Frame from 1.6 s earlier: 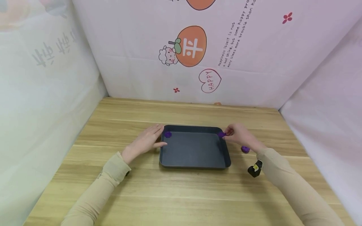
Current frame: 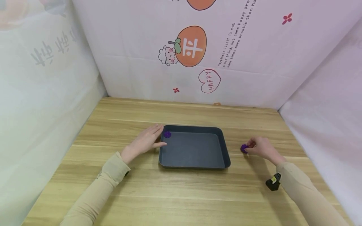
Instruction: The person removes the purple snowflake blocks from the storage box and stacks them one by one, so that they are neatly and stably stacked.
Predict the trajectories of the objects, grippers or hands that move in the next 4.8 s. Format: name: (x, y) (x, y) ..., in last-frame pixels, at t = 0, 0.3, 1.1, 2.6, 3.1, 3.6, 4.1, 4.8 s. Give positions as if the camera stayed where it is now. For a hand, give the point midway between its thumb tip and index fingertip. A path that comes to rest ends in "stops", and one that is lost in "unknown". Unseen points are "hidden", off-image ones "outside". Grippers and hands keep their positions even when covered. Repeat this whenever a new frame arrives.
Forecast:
right hand: (251, 149) (251, 147) (233, 137) (190, 135) (180, 137) (175, 136) (173, 137) (171, 137)

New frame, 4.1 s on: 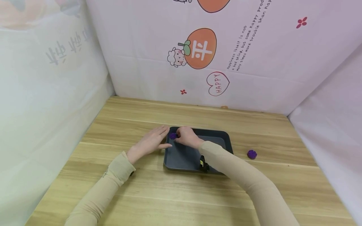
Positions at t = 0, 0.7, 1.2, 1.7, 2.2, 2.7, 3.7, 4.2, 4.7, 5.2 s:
purple snowflake block: (173, 136) (172, 136) (173, 138) (175, 140) (180, 141) (192, 140) (221, 138) (240, 142) (251, 148) hidden
right hand: (179, 139) (177, 138) (178, 139) (180, 140) (186, 140) (197, 140) (228, 141) (246, 144) (257, 150) unknown

